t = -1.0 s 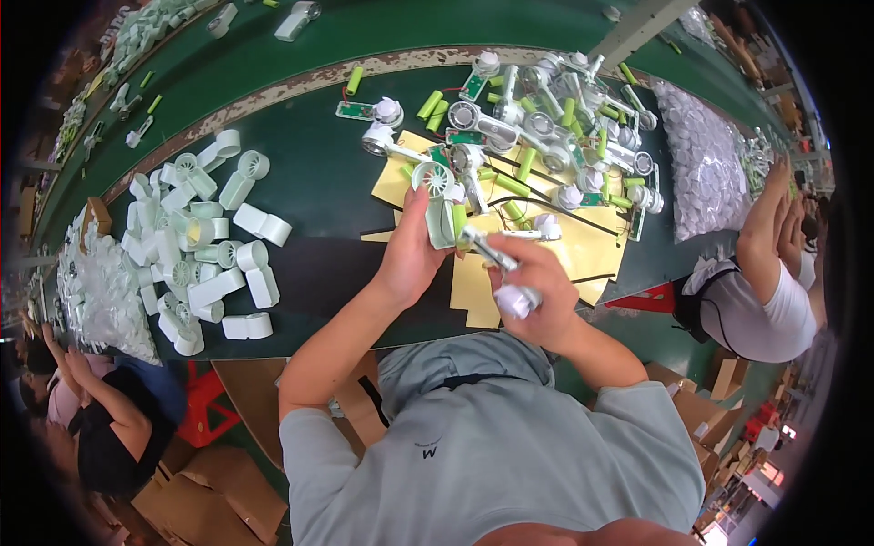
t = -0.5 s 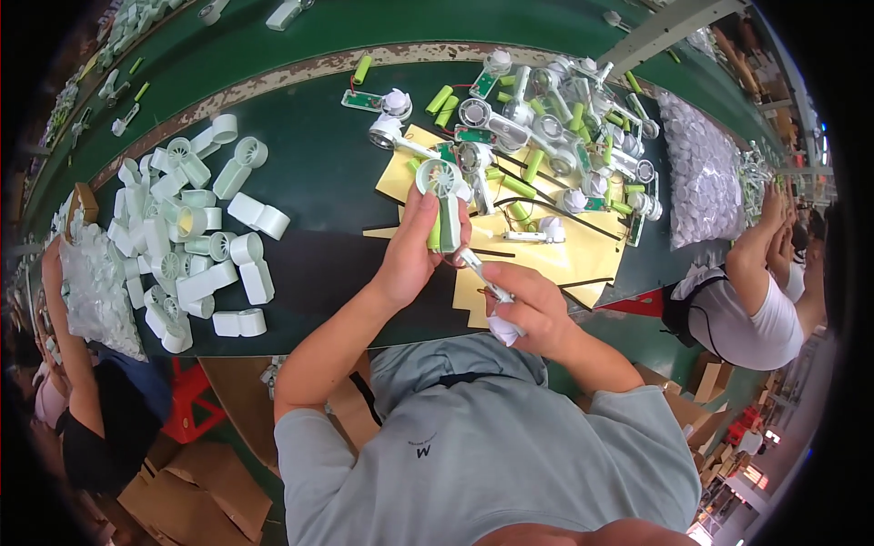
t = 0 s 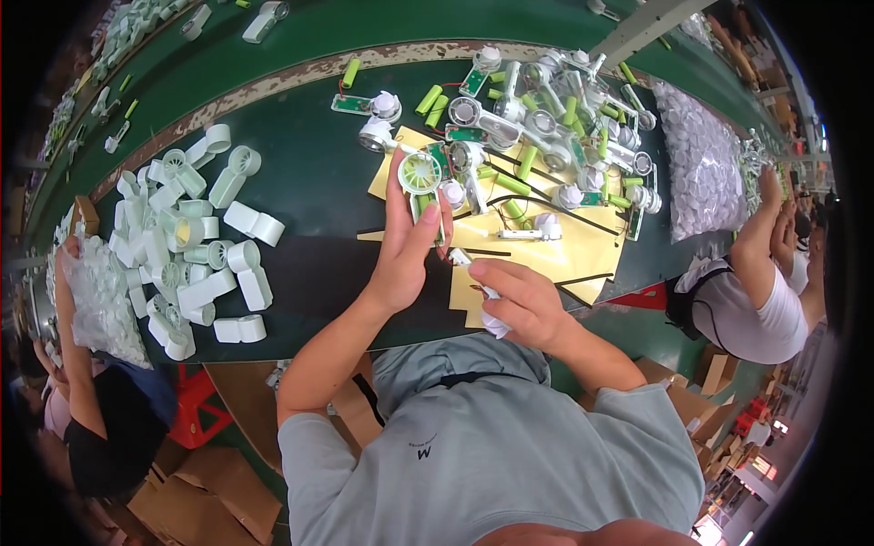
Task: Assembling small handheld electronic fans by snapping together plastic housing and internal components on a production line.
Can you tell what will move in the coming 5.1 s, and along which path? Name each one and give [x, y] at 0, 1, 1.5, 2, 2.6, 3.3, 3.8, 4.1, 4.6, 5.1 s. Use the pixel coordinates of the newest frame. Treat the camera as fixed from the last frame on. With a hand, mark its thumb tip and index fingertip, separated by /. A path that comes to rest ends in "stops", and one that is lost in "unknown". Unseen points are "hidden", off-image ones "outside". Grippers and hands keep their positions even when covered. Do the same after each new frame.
mint green fan housing: [423, 191] [443, 197] [435, 182] [435, 175] [441, 184] [467, 203] [451, 228] [447, 229] [454, 186] [451, 235]
silver fan cover with motor and circuit board: [483, 289] [441, 279] [442, 274] [443, 268] [442, 273] [445, 277] [447, 283] [448, 278] [443, 277] [475, 211]
green cylindrical battery: [425, 207] [431, 217] [428, 198] [430, 191] [434, 200] [450, 217] hidden hidden hidden hidden
left hand: [424, 203]/[408, 151] [443, 217]/[427, 155] [432, 202]/[412, 141] [432, 196]/[415, 142] [434, 205]/[423, 148] [442, 231]/[458, 177] [441, 246]/[473, 196] [443, 248]/[478, 200] [424, 227]/[425, 151] [432, 221]/[464, 185]
right hand: [479, 307]/[490, 297] [318, 528]/outside [458, 405]/[434, 394] [462, 328]/[456, 310] [487, 288]/[490, 278] [502, 297]/[503, 276] [479, 250]/[471, 228] [482, 249]/[469, 231] [431, 313]/[468, 252] [498, 226]/[486, 189]

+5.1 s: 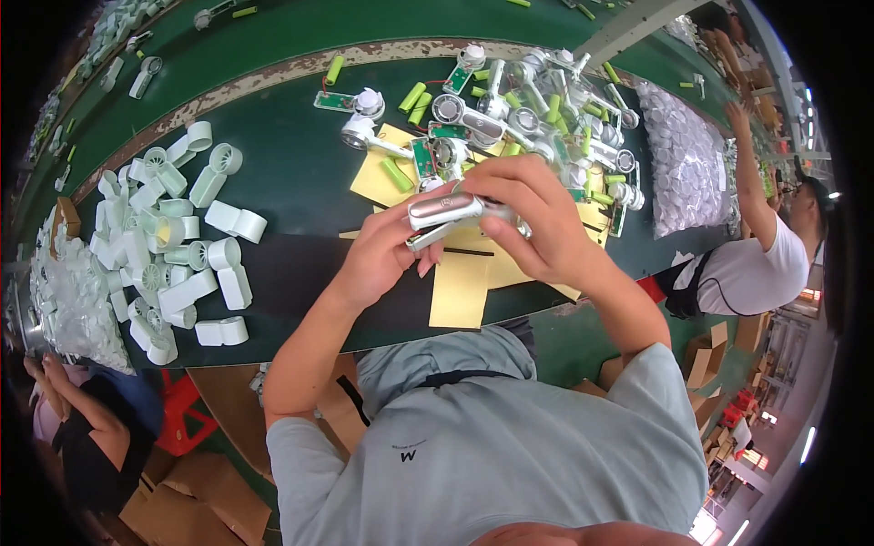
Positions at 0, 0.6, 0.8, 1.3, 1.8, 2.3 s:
silver fan cover with motor and circuit board: [462, 209] [458, 215] [455, 211] [451, 214] [445, 210] [441, 215]
left hand: [418, 219]/[449, 183] [416, 227]/[447, 204] [411, 229]/[447, 210] [443, 238]/[450, 195] [435, 231]/[444, 191] [458, 260]/[450, 202]
right hand: [484, 223]/[473, 186] [486, 216]/[461, 191] [483, 218]/[457, 191] [489, 225]/[461, 196] [478, 222]/[450, 196] [462, 186]/[468, 200]

